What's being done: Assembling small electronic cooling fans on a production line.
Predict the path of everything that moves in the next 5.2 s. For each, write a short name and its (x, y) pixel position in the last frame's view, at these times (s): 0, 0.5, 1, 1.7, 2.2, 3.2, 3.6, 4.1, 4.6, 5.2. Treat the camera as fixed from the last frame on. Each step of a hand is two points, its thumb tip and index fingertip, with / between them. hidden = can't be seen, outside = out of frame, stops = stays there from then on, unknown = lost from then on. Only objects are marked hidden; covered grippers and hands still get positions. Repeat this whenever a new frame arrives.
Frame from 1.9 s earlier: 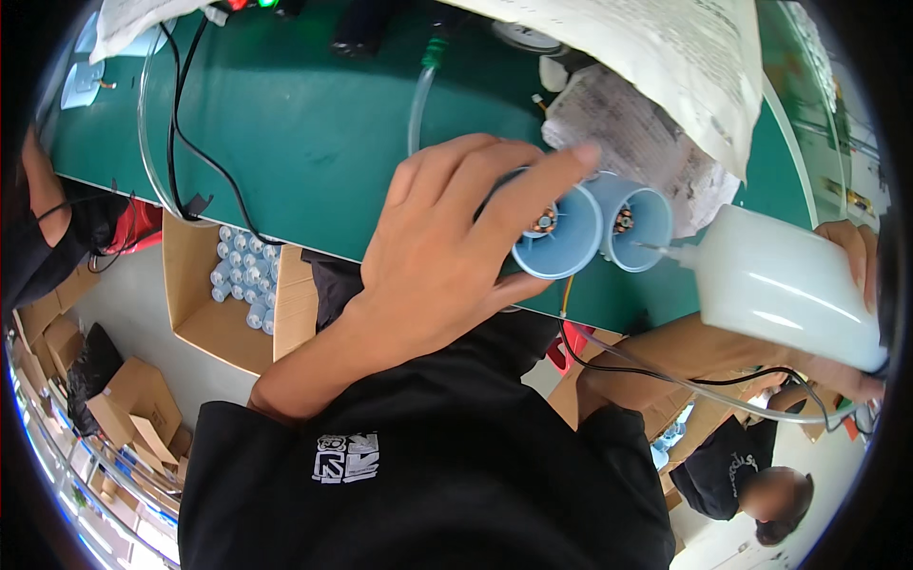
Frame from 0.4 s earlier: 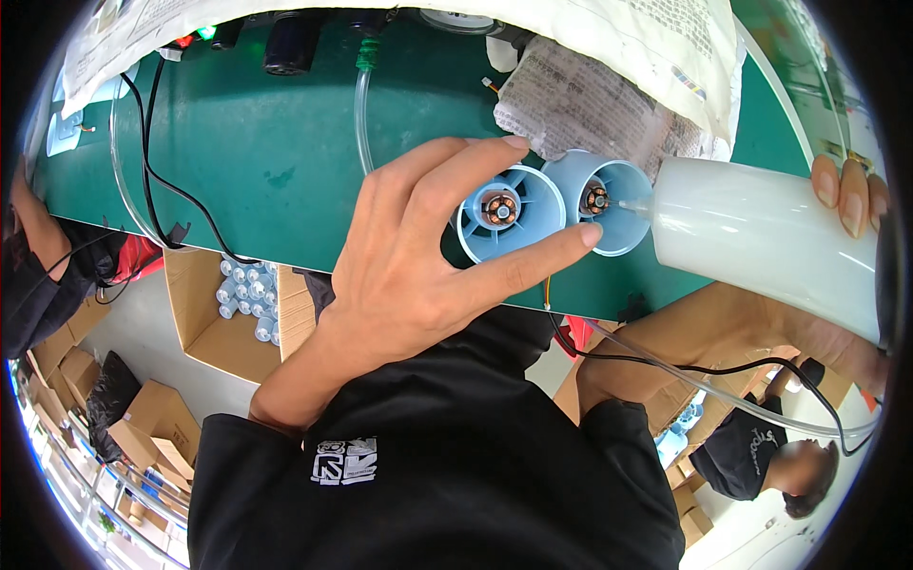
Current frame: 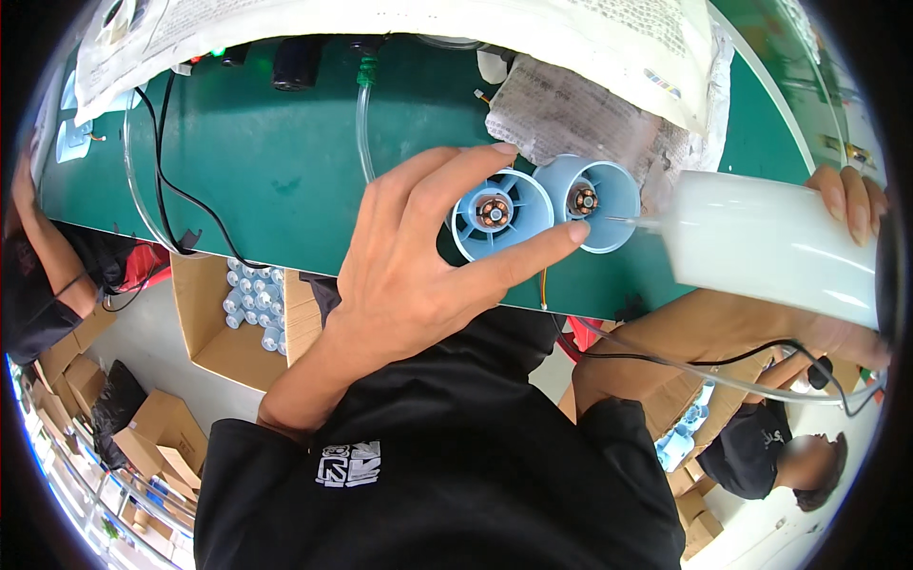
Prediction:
white dispenser bottle with green cap: (770, 245) (761, 262) (732, 267) stops
light blue fan housing: (502, 217) (479, 202) (513, 207) (510, 202) (494, 216) (507, 249) (505, 241) (504, 237) (496, 238) (503, 236)
white fan impeller: hidden hidden hidden hidden (609, 220) (481, 271) (493, 253) (495, 250) (484, 254) (492, 250)
left hand: (489, 247)/(566, 231) (489, 233)/(454, 113) (507, 245)/(486, 127) (514, 242)/(496, 146) (496, 240)/(488, 156) (490, 272)/(505, 189) (489, 266)/(499, 186) (489, 259)/(499, 178) (482, 243)/(503, 181) (486, 253)/(500, 175)

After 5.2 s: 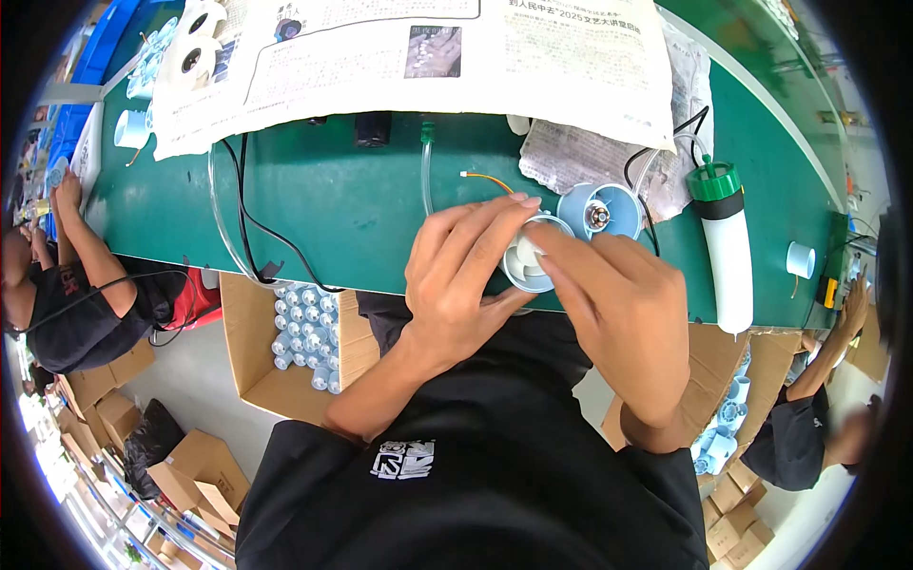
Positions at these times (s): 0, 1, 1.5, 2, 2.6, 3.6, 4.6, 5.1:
light blue fan housing: (538, 254) (126, 185) (123, 190) (123, 190) (123, 190) (123, 190) hidden hidden
light blue fan housing: (601, 214) (601, 214) (601, 214) hidden hidden (582, 246) (112, 259) (118, 176)
white fan impeller: (532, 254) (120, 181) hidden hidden hidden hidden hidden hidden
white fan impeller: (193, 60) (193, 60) (193, 60) (248, 64) (440, 117) (587, 244) hidden hidden
left hand: (526, 270)/(530, 203) (138, 185)/(104, 198) (427, 304)/(426, 294) (522, 253)/(519, 216) (582, 268)/(556, 214) (561, 274)/(576, 208) (143, 237)/(88, 275) (119, 186)/(97, 190)
right hand: (549, 271)/(561, 246) (468, 181)/(479, 176) (235, 89)/(224, 85) (201, 94)/(203, 86) (501, 197)/(492, 183) (617, 254)/(624, 246) (678, 246)/(661, 279) (647, 258)/(647, 284)

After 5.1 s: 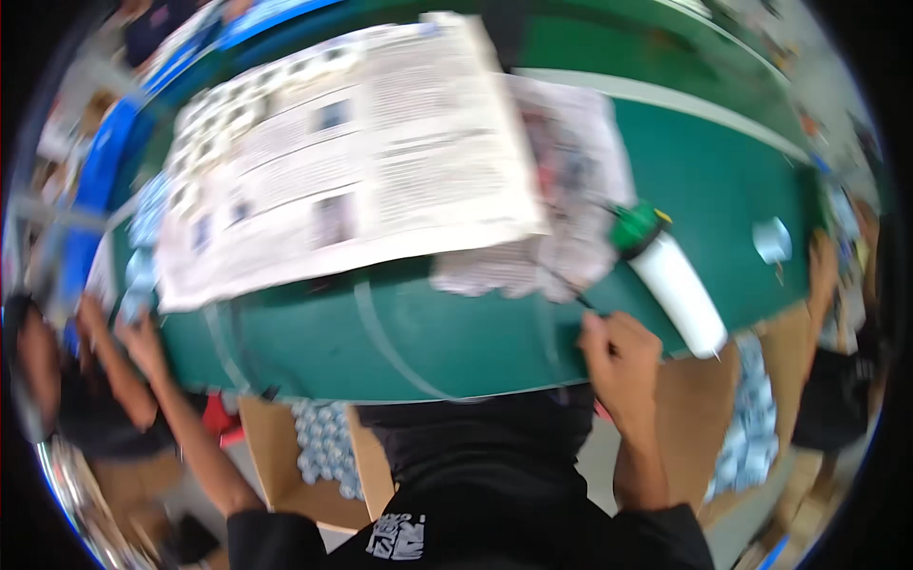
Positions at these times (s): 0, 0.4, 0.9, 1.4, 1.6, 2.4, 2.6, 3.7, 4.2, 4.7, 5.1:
white dispenser bottle with green cap: (671, 282) (671, 282) (671, 282) (662, 269) (678, 255) (661, 249) (643, 254) (633, 270) (646, 271) (775, 321) (663, 264)
light blue fan housing: (772, 239) (769, 240) (643, 295) (506, 333) (503, 330) (517, 330) (518, 329) (521, 331) (520, 330) (316, 335) (309, 329)
left hand: (137, 313)/(118, 314) (149, 311)/(113, 313) (256, 407)/(239, 393) (502, 360)/(471, 297) (497, 362)/(468, 301) (500, 365)/(473, 302) (500, 362)/(471, 302) (501, 359)/(472, 303) (503, 358)/(473, 302) (273, 370)/(289, 295) (253, 362)/(305, 274)
right hand: (591, 322)/(599, 345) (773, 248)/(778, 242) (675, 328)/(682, 308) (637, 269)/(675, 215) (657, 264)/(683, 209) (822, 260)/(723, 115) (784, 260)/(692, 118) (825, 228)/(694, 134) (834, 220)/(723, 126) (853, 281)/(828, 243) (645, 271)/(682, 214)

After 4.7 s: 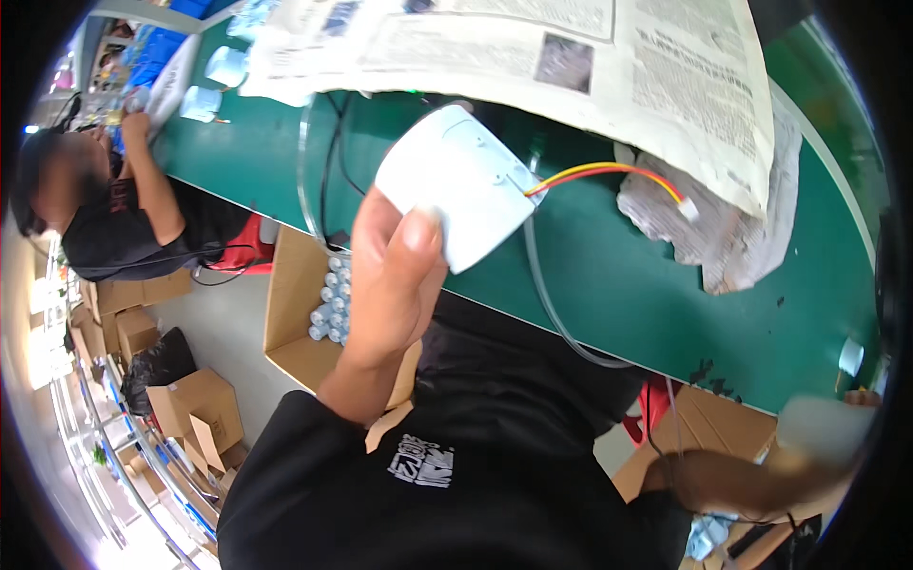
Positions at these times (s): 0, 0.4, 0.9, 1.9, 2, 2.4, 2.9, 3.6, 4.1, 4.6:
white dispenser bottle with green cap: (820, 427) (779, 310) (774, 348) stops
light blue fan housing: (459, 185) (462, 173) (591, 257) (611, 270) (601, 265) (597, 261) (593, 266) (588, 264) (596, 304) (183, 139)
white fan impeller: hidden hidden hidden (511, 40) (567, 113) (706, 217) (591, 264) (590, 260) (593, 301) hidden
left hand: (410, 205)/(429, 126) (387, 179)/(472, 108) (582, 287)/(587, 210) (591, 302)/(595, 218) (585, 294)/(592, 213) (581, 290)/(592, 209) (578, 295)/(593, 215) (570, 297)/(597, 222) (582, 329)/(587, 298) (195, 133)/(164, 148)

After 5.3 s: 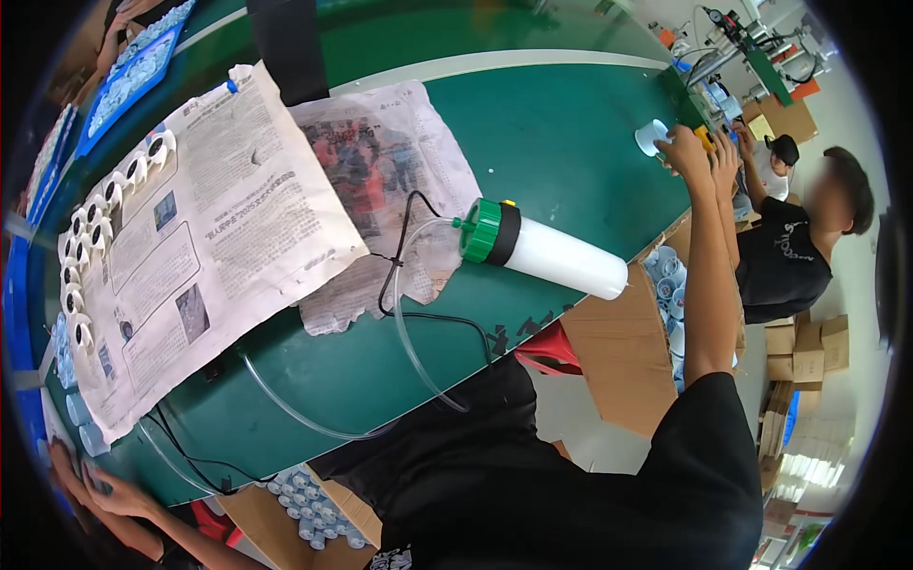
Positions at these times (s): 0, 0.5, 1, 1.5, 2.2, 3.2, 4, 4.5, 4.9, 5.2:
white dispenser bottle with green cap: (546, 254) (546, 254) (534, 231) (633, 193) (413, 266) (455, 261) (510, 188) (507, 232) stops
light blue fan housing: (652, 137) (389, 375) (362, 377) (367, 368) (368, 370) (367, 369) (346, 382) (353, 360) stops
white fan impeller: (109, 221) (109, 221) (109, 221) (109, 221) (109, 221) (109, 221) (109, 221) (109, 221) (109, 221) (146, 255)
left hand: (90, 462)/(82, 462) (302, 448)/(237, 416) (381, 402)/(321, 358) (383, 396)/(320, 353) (388, 395)/(322, 353) (387, 393)/(321, 352) (371, 400)/(298, 362) (378, 387)/(311, 347) (373, 379)/(305, 347) (379, 378)/(310, 346)
right hand: (657, 132)/(666, 128) (443, 405)/(414, 385) (520, 258)/(525, 188) (810, 235)/(700, 73) (569, 238)/(369, 125) (646, 223)/(468, 134) (485, 205)/(513, 143) (389, 123)/(377, 72) (116, 232)/(103, 240) (120, 236)/(115, 238)

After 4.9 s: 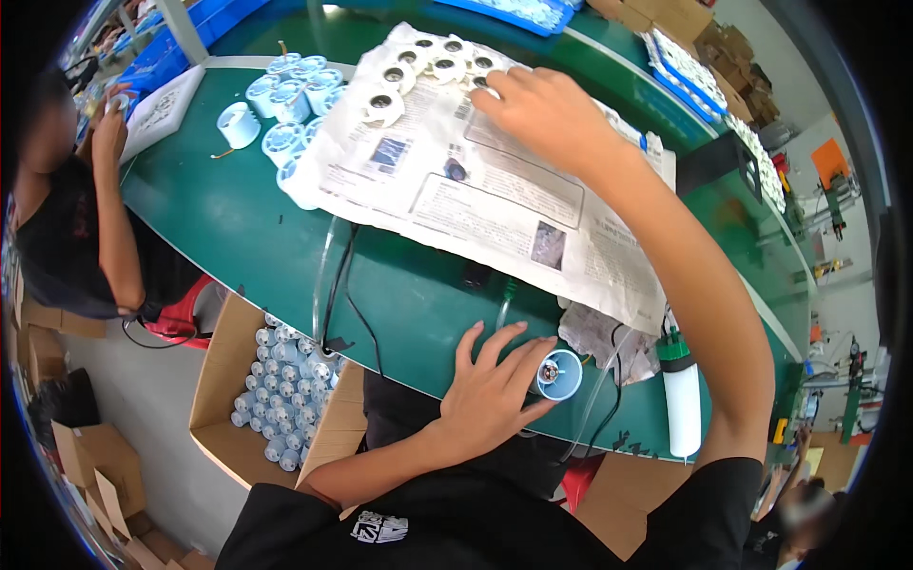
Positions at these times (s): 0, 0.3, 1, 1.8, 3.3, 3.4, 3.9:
light blue fan housing: (558, 375) (560, 377) (555, 377) (552, 380) (168, 161) (178, 158) (199, 159)
white fan impeller: (481, 84) (507, 153) (566, 381) (553, 378) hidden hidden hidden
left hand: (549, 400)/(549, 342) (550, 403)/(552, 345) (541, 403)/(549, 349) (537, 402)/(550, 347) (175, 173)/(162, 160) (191, 168)/(172, 159) (188, 198)/(167, 193)
right hand: (511, 110)/(497, 99) (502, 114)/(499, 110) (588, 385)/(586, 386) (600, 380)/(609, 402) (710, 425)/(707, 438) (761, 416)/(759, 415) (757, 406)/(756, 412)

